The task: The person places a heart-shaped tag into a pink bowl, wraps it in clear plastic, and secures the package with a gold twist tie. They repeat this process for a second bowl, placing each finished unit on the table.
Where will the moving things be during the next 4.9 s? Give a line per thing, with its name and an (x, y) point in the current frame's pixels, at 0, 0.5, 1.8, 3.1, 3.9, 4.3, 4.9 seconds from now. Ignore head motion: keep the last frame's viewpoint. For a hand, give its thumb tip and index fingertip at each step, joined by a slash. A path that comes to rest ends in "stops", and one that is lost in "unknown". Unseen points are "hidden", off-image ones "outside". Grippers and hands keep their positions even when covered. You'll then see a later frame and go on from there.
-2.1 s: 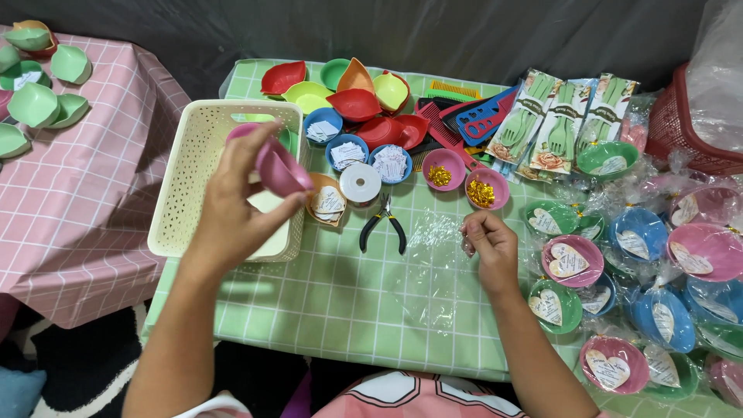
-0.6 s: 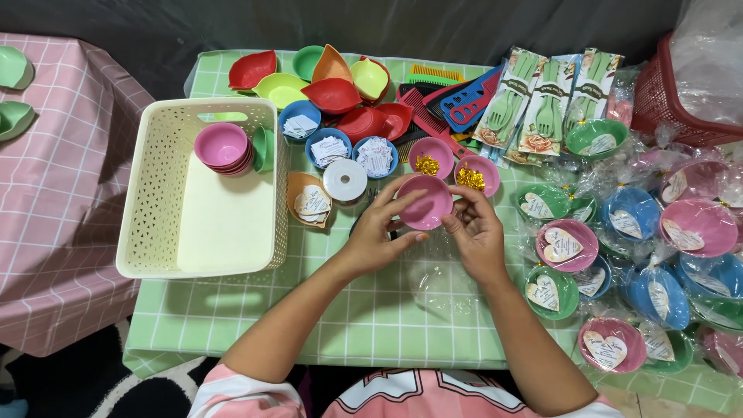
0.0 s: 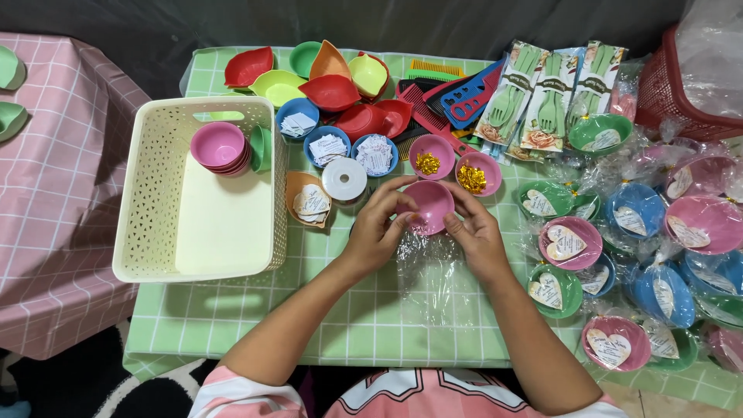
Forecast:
small pink bowl: (426, 207) (428, 206) (439, 215) (438, 212) (421, 223) (415, 228) (417, 230)
heart-shaped paper tag: (311, 202) (311, 202) hidden hidden (404, 191) (413, 201) (417, 217)
left hand: (413, 212)/(418, 210) (415, 215)/(411, 184) (313, 214)/(318, 211) (315, 204)/(316, 204) (401, 204)/(408, 196) (398, 205)/(409, 189) (405, 211)/(406, 212)
right hand: (442, 213)/(442, 180) (450, 210)/(453, 185) (464, 204)/(455, 185) (461, 202)/(451, 182) (443, 207)/(432, 191) (436, 214)/(425, 198) (433, 216)/(423, 199)

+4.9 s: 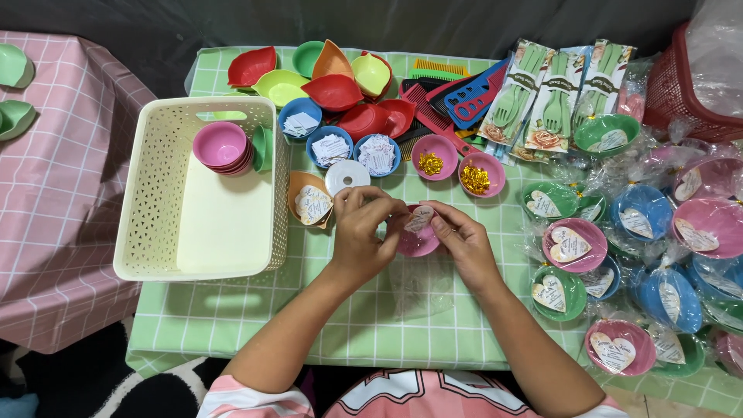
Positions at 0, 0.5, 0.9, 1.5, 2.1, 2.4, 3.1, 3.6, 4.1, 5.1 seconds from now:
small pink bowl: (418, 231) (420, 224) (429, 215) (433, 230) (437, 235) (431, 253) (419, 251) (422, 233) (422, 227) (418, 226)
clear plastic bag: (423, 267) (419, 265) (421, 262) (428, 265) (438, 268) (432, 274) (412, 263) (432, 228) (432, 222) (432, 219)
heart-shaped paper tag: (418, 218) (419, 219) (425, 210) (430, 224) (433, 230) (430, 248) (418, 244) (427, 226) (425, 220) (418, 220)
left hand: (406, 212)/(407, 213) (409, 212)/(407, 211) (409, 211)/(399, 180) (420, 223)/(422, 205) (415, 219)/(406, 220) (417, 215)/(408, 216) (415, 210)/(411, 197) (443, 260)/(424, 196) (434, 254)/(425, 191) (426, 250)/(422, 190)
right hand: (434, 217)/(425, 200) (439, 214)/(430, 196) (451, 206)/(446, 183) (452, 204)/(444, 208) (472, 209)/(465, 215) (463, 212)/(459, 219) (431, 223)/(427, 220) (461, 207)/(453, 211) (443, 213)/(452, 218) (458, 207)/(463, 220)

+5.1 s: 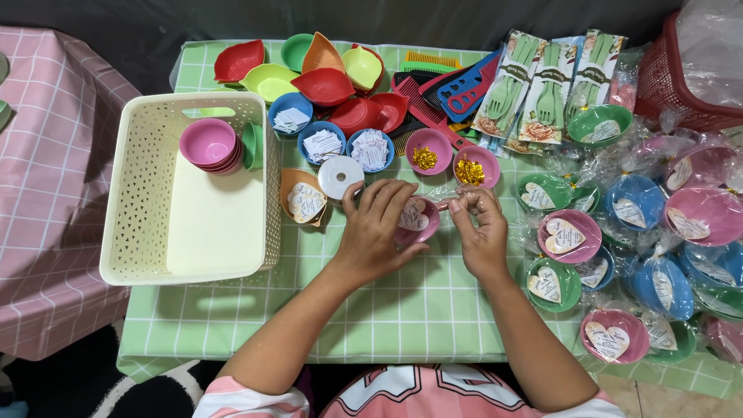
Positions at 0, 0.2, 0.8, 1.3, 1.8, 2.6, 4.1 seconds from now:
small pink bowl: (413, 221) (413, 223) (406, 230) (397, 220) (422, 223) (406, 240) (403, 223)
clear plastic bag: (427, 214) (427, 215) (423, 218) (416, 198) (427, 202) (409, 214) (404, 216)
heart-shaped paper tag: (413, 215) (415, 219) (411, 228) (400, 214) (424, 216) (407, 233) hidden
left hand: (421, 245)/(416, 184) (423, 247)/(423, 189) (423, 245)/(421, 195) (421, 232)/(406, 183) (419, 224)/(399, 169) (381, 191)/(378, 170) (410, 211)/(391, 185)
right hand: (453, 201)/(458, 214) (455, 203)/(459, 216) (441, 211)/(443, 221) (508, 186)/(507, 177) (448, 203)/(433, 186) (425, 234)/(417, 205) (419, 218)/(420, 209)

